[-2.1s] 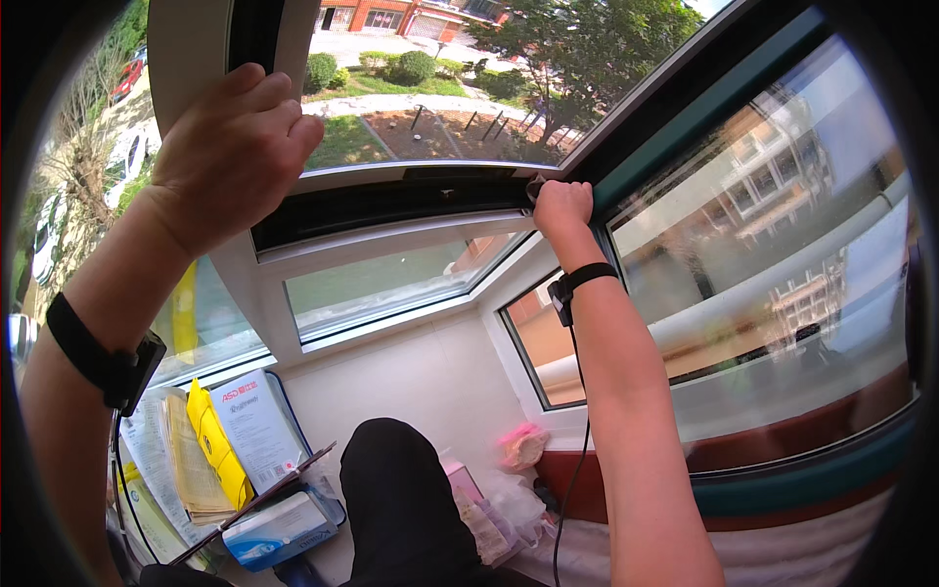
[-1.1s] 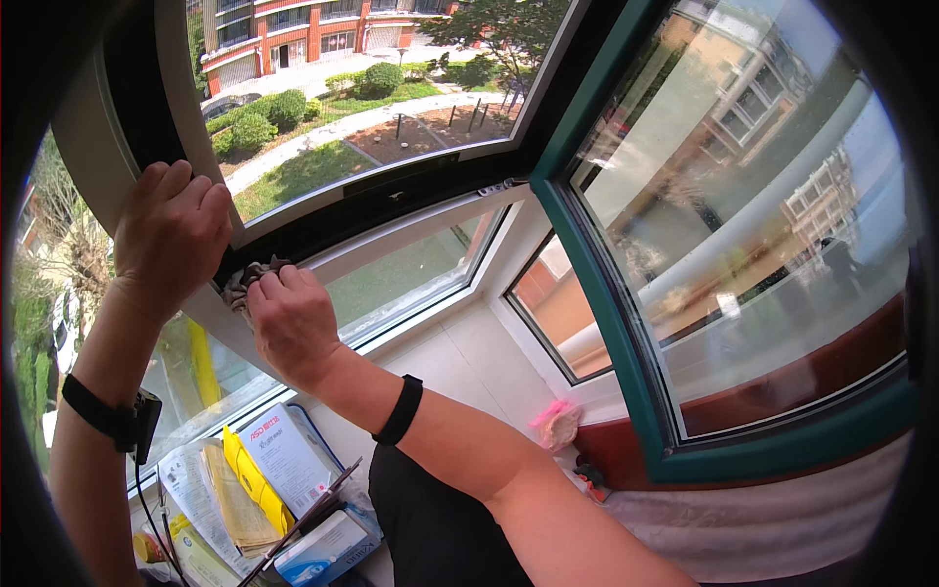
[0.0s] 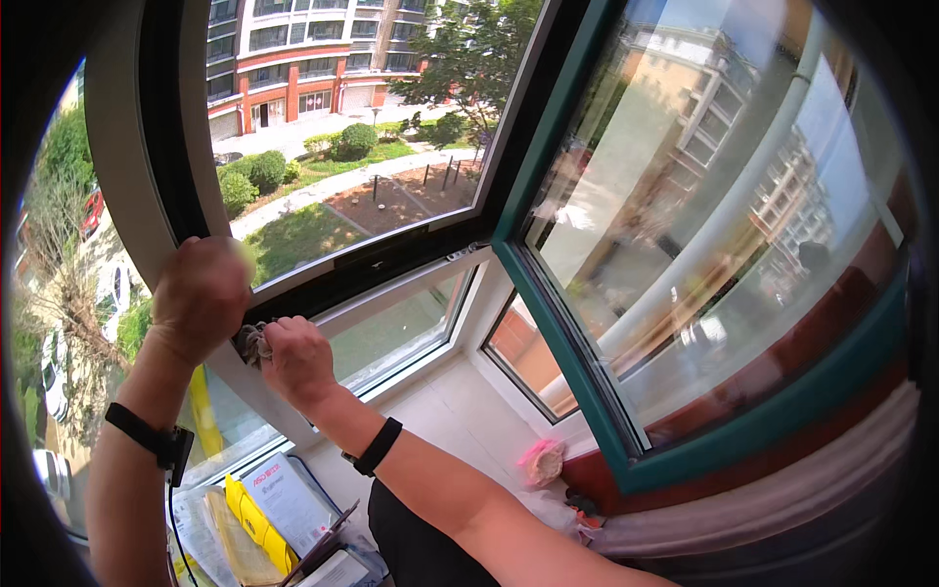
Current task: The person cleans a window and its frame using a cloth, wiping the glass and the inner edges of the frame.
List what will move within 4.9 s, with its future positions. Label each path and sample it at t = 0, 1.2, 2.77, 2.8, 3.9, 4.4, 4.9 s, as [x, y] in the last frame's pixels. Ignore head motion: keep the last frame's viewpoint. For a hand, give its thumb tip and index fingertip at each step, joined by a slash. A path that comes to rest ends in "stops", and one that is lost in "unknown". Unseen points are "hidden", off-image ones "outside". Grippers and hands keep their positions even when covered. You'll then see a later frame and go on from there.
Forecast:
gray-beige cleaning cloth: [252, 343] [411, 414] [373, 449] [373, 449] [376, 451] [429, 418] [431, 445]
right hand: [270, 341]/[275, 343] [426, 392]/[404, 382] [385, 428]/[357, 420] [384, 429]/[356, 421] [390, 430]/[366, 423] [438, 400]/[421, 392] [431, 429]/[422, 427]

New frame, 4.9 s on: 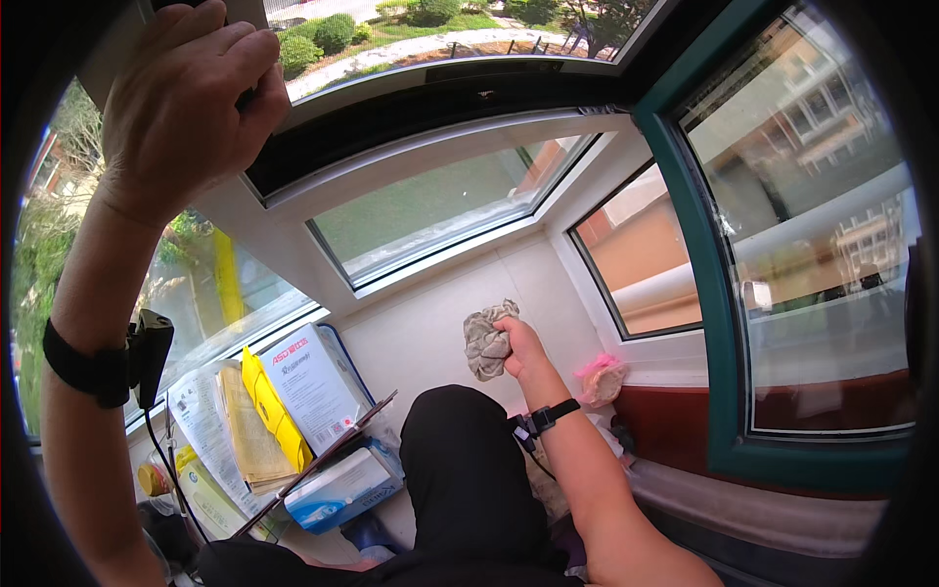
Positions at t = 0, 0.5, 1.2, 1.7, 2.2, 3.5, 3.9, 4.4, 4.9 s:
gray-beige cleaning cloth: [489, 339] [461, 301] [530, 233] [588, 157] [531, 228] [449, 263] [417, 275] [359, 307] [497, 250]
left hand: [264, 57]/[245, 68] [221, 81]/[210, 93] [223, 74]/[211, 84] unknown
right hand: [493, 320]/[483, 317] [455, 316]/[470, 291] [547, 232]/[552, 220] [599, 154]/[609, 143] [538, 221]/[542, 214] [455, 257]/[456, 250] [423, 270]/[423, 263] [365, 307]/[363, 304] [494, 244]/[494, 237]

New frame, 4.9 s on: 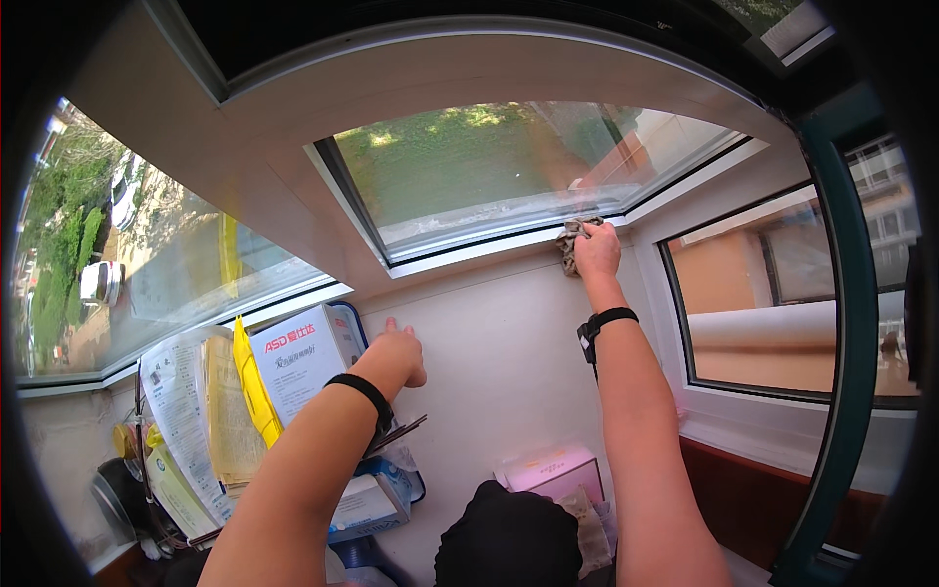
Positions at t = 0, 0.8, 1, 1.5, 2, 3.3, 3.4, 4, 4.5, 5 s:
gray-beige cleaning cloth: [574, 244] [384, 298] [368, 284] [394, 290] [284, 221] [575, 243] [602, 236] [490, 253] [412, 289] [458, 340]
left hand: [407, 372]/[402, 333] [403, 377]/[395, 342] [395, 374]/[389, 336] [404, 371]/[400, 355] [399, 383]/[403, 361] [407, 377]/[399, 336] [407, 376]/[398, 338] [412, 374]/[401, 351] [396, 387]/[385, 349] [188, 484]/[169, 449]
right hand: [572, 236]/[573, 227] [392, 279]/[384, 271] [379, 270]/[366, 253] [396, 283]/[392, 276] [311, 215]/[305, 180] [588, 235]/[586, 227] [609, 230]/[608, 223] [489, 260]/[492, 250] [424, 288]/[415, 273] [463, 328]/[449, 315]

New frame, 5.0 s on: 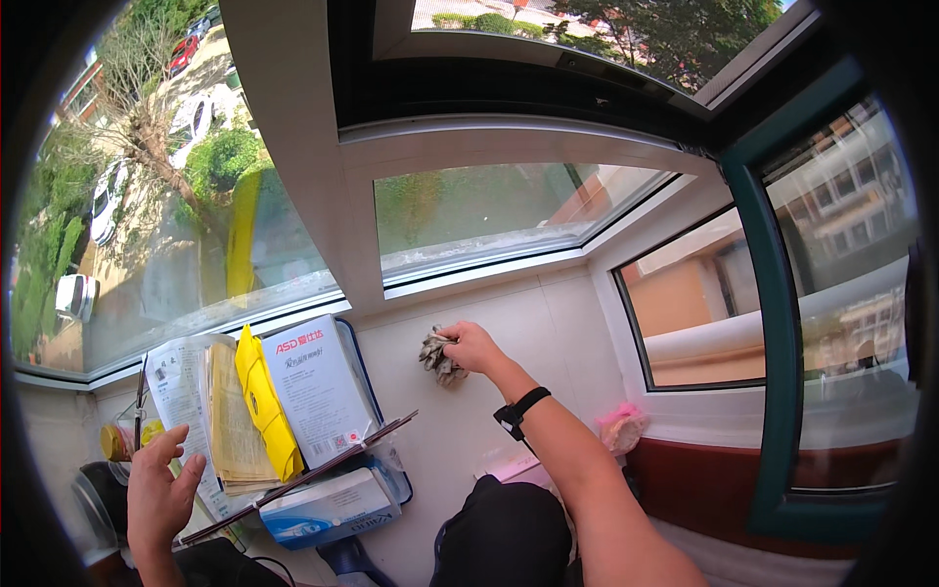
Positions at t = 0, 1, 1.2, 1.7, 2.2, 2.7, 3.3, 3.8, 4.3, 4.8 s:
gray-beige cleaning cloth: [442, 357] [388, 326] [402, 323] [502, 299] [506, 290] [469, 305] [533, 294] [483, 303] [423, 324] [444, 316]
left hand: [200, 461]/[182, 428] [222, 430]/[209, 402] [221, 430]/[212, 404] [204, 432]/[198, 410] [189, 440]/[185, 422] [181, 456]/[175, 441] [187, 445]/[182, 429] [199, 444]/[193, 427] [205, 436]/[196, 419] [202, 430]/[197, 415]
right hand: [447, 346]/[435, 335] [386, 339]/[373, 326] [399, 336]/[388, 326] [488, 311]/[487, 294] [508, 301]/[498, 287] [458, 319]/[450, 305] [514, 299]/[513, 292] [467, 310]/[466, 306] [430, 328]/[426, 321] [456, 321]/[452, 312]

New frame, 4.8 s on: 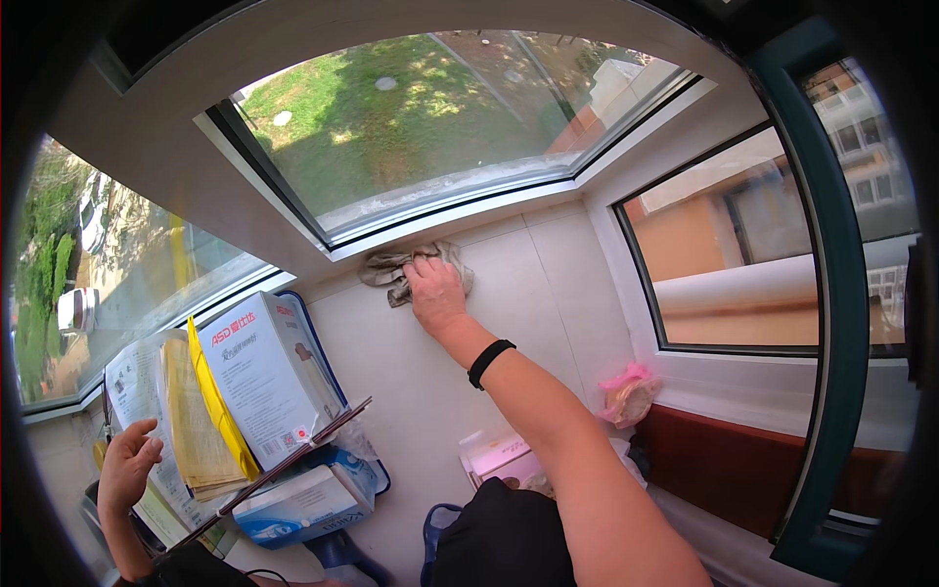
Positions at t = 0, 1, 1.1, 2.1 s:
gray-beige cleaning cloth: [412, 271] [559, 222] [563, 218] [575, 234]
left hand: [158, 444]/[154, 427] [147, 474]/[142, 452] [146, 475]/[141, 453] [152, 466]/[151, 447]
right hand: [426, 276]/[421, 267] [563, 232]/[566, 218] [565, 232]/[567, 217] [575, 251]/[581, 232]

